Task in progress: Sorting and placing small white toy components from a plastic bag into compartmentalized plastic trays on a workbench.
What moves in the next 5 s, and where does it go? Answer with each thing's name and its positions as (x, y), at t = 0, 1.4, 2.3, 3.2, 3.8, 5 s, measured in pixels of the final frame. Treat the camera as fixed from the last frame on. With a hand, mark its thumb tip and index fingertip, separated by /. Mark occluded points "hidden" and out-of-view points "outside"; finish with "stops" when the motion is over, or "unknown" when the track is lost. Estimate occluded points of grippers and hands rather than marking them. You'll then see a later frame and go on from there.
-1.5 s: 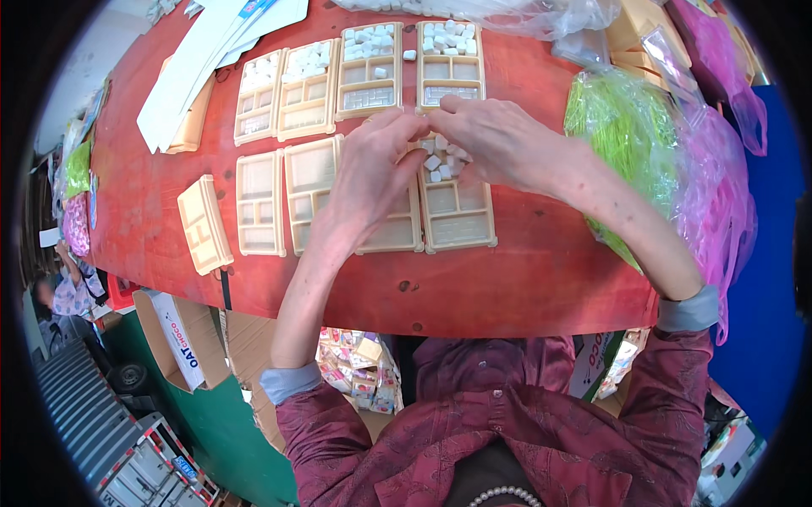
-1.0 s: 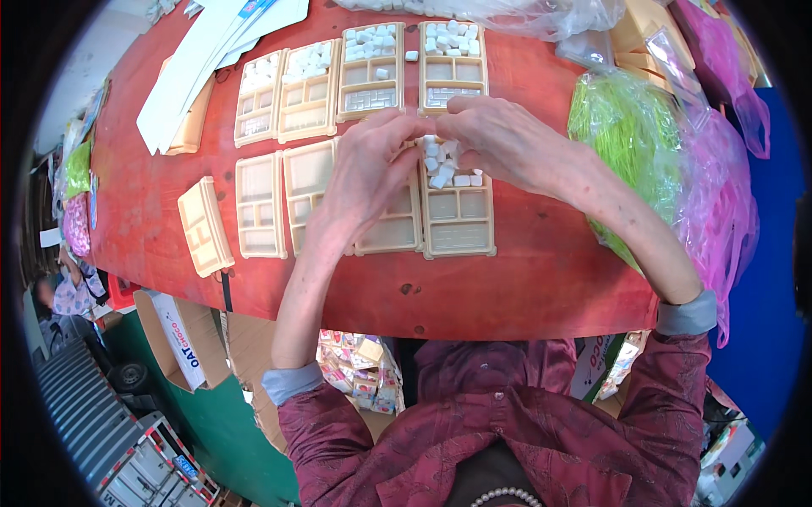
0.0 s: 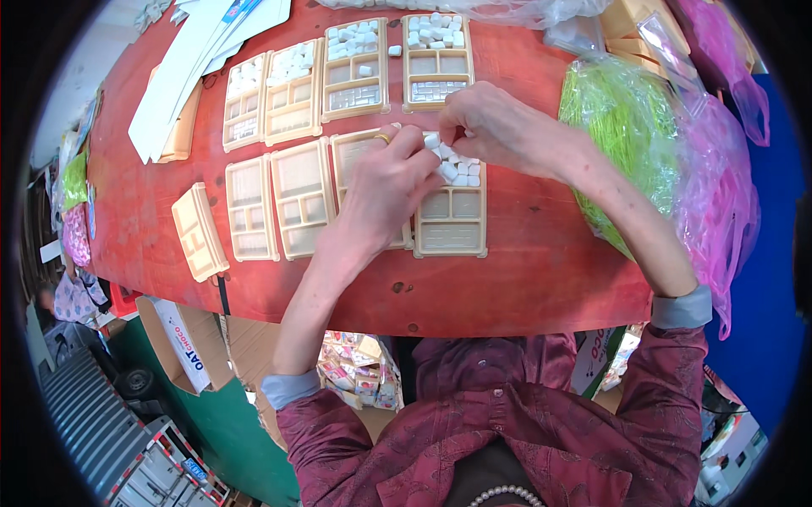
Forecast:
handful of small white pieces: (454, 137) (503, 148) (478, 133) hidden hidden hidden
left hand: (433, 181)/(430, 168) (394, 49)/(397, 43) (304, 52)/(306, 42) (426, 43)/(420, 36) (432, 35)/(433, 25) (442, 166)/(439, 154)
right hand: (458, 144)/(458, 134) (457, 134)/(453, 136) (444, 99)/(431, 114) (449, 31)/(453, 27) (440, 26)/(438, 20) (462, 154)/(444, 130)

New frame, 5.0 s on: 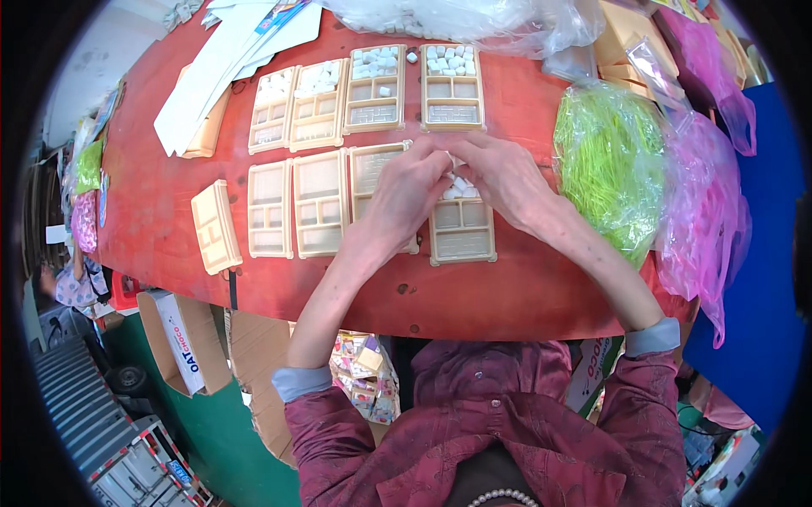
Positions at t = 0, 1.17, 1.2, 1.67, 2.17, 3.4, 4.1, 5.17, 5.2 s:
handful of small white pieces: hidden (354, 141) (353, 140) (359, 150) (366, 161) stops
left hand: (447, 179)/(445, 169) (333, 168)/(341, 143) (332, 169)/(339, 144) (325, 182)/(327, 156) (345, 169)/(332, 141) (341, 169)/(345, 140) (349, 133)/(346, 127) (331, 185)/(329, 178) (331, 182)/(330, 173)
right hand: (466, 170)/(451, 148) (358, 147)/(352, 135) (356, 145)/(350, 133) (341, 167)/(327, 150) (366, 136)/(343, 117) (383, 95)/(383, 89) (407, 61)/(407, 59) (397, 165)/(398, 161) (401, 169)/(401, 163)

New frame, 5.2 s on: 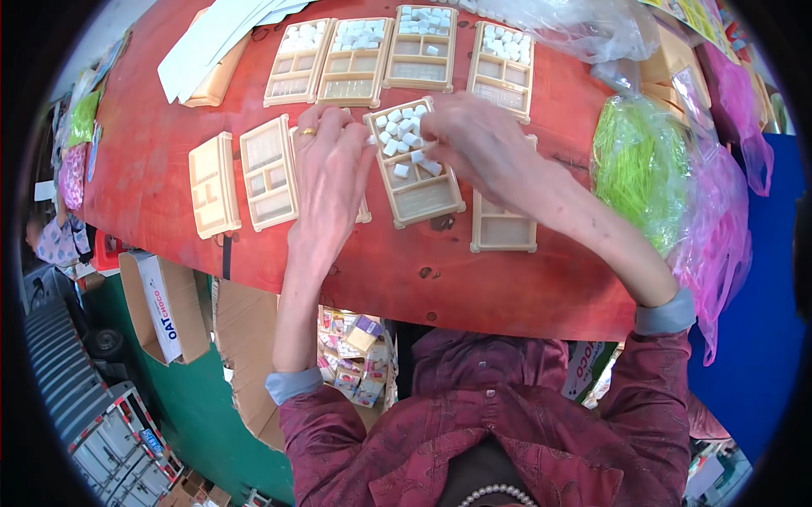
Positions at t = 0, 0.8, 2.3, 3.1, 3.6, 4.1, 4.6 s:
small white cube: hidden hidden (358, 135) (358, 135) (367, 131) (375, 127) hidden
left hand: (359, 147)/(360, 137) (391, 170)/(389, 167) (423, 178)/(398, 116) (440, 193)/(422, 113) (355, 140)/(357, 127) (370, 137)/(370, 125) (407, 135)/(416, 122)
right hand: (439, 144)/(441, 139) (434, 179)/(432, 169) (427, 125)/(425, 119) outside outside outside outside

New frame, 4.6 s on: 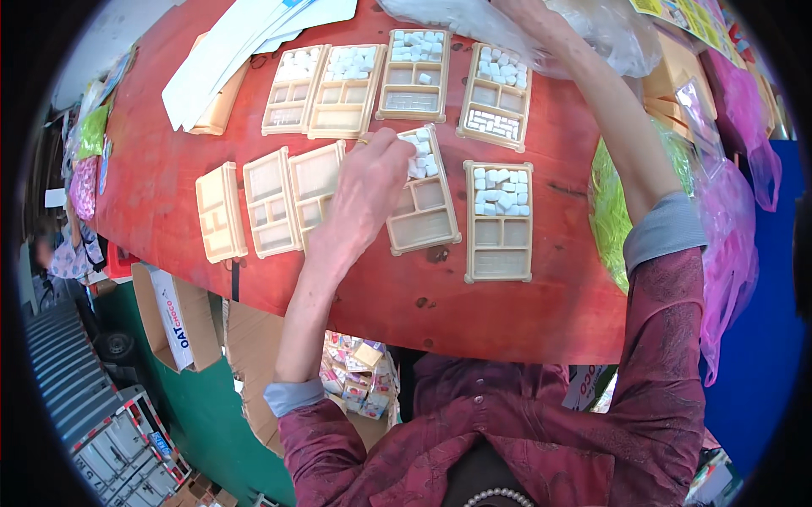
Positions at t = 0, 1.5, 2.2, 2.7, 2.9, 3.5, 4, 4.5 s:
handful of small white pieces: hidden (282, 193) (318, 186) stops
small white cube: hidden hidden (293, 140) (293, 140) (293, 140) hidden hidden (246, 178)
small white cube: hidden hidden hidden hidden (312, 138) (312, 138) (311, 140) (254, 170)
left hand: (401, 167)/(409, 155) (288, 195)/(286, 169) (311, 180)/(309, 158) (307, 160)/(305, 149) (311, 164)/(310, 153) (302, 135)/(299, 127) (313, 135)/(310, 128) (256, 174)/(253, 166)
right hand: outside (306, 174)/(287, 165) (340, 145)/(341, 141) (344, 142)/(348, 136) (365, 90)/(372, 86) outside (481, 5)/outside outside

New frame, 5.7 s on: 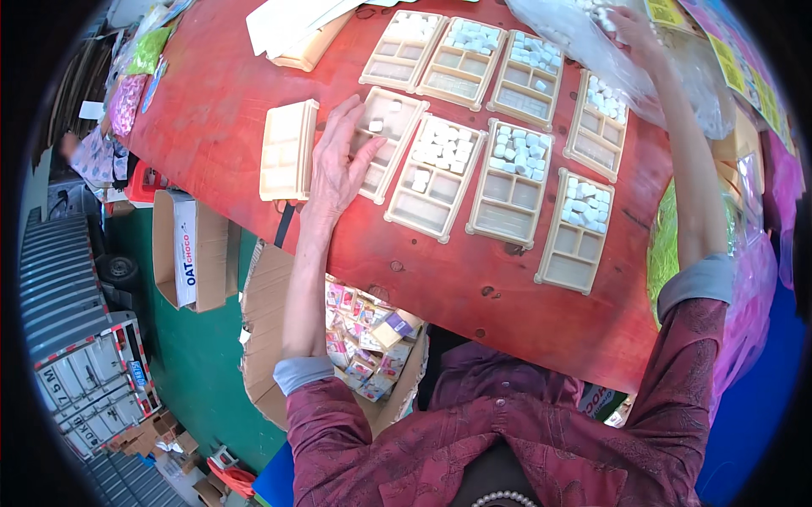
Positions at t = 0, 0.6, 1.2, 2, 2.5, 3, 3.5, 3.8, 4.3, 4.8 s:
beige compartment tray: (379, 144) (391, 141) (397, 139) (395, 142) (392, 138) (393, 142) (402, 144) (403, 136) stops
handful of small white pieces: hidden (643, 28) (455, 55) (406, 107) stops
left hand: (379, 138)/(363, 104) (385, 135)/(377, 110) (394, 133)/(380, 106) (397, 132)/(380, 106) (348, 116)/(354, 101) (399, 131)/(389, 98) (411, 144)/(408, 100) (423, 146)/(425, 105) (489, 73)/(485, 35) (521, 79)/(528, 49)
right hand: (608, 13)/(602, 15) (645, 18)/(636, 15) (432, 28)/(426, 48) (412, 88)/(414, 86) (373, 139)/(369, 136) (421, 106)/(424, 105) (619, 1)/outside (631, 25)/(628, 14) (603, 29)/(605, 22) (598, 28)/(609, 29)

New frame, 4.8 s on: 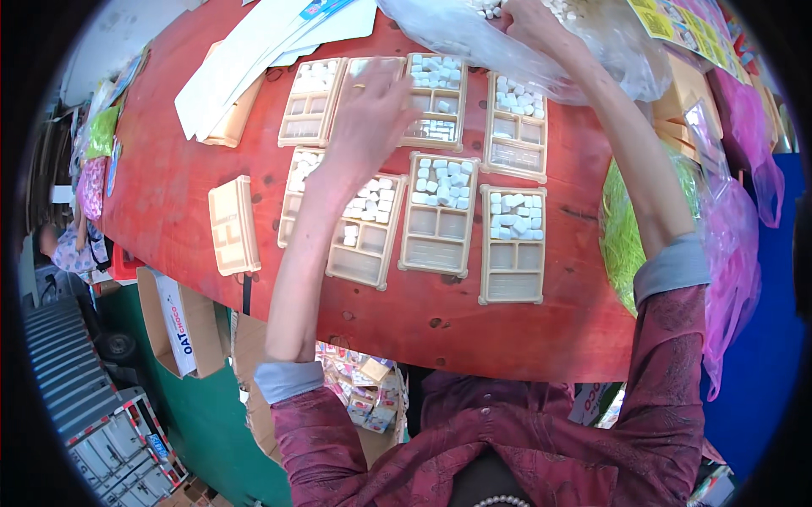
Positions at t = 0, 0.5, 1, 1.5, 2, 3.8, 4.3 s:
small white cube: (443, 105) (405, 104) (365, 105) (326, 109) (293, 174) hidden hidden
left hand: (413, 109)/(413, 76) (441, 101)/(437, 96) (455, 79)/(455, 69) (323, 113)/(321, 106) (303, 179)/(301, 168) (320, 210)/(304, 185) (298, 188)/(291, 183)
right hand: (492, 22)/(505, 20) (489, 25)/(505, 25) (484, 27)/(497, 27) (501, 13)/(510, 17) (484, 5)/(488, 8) (324, 177)/(327, 174) (328, 151)/(336, 146)

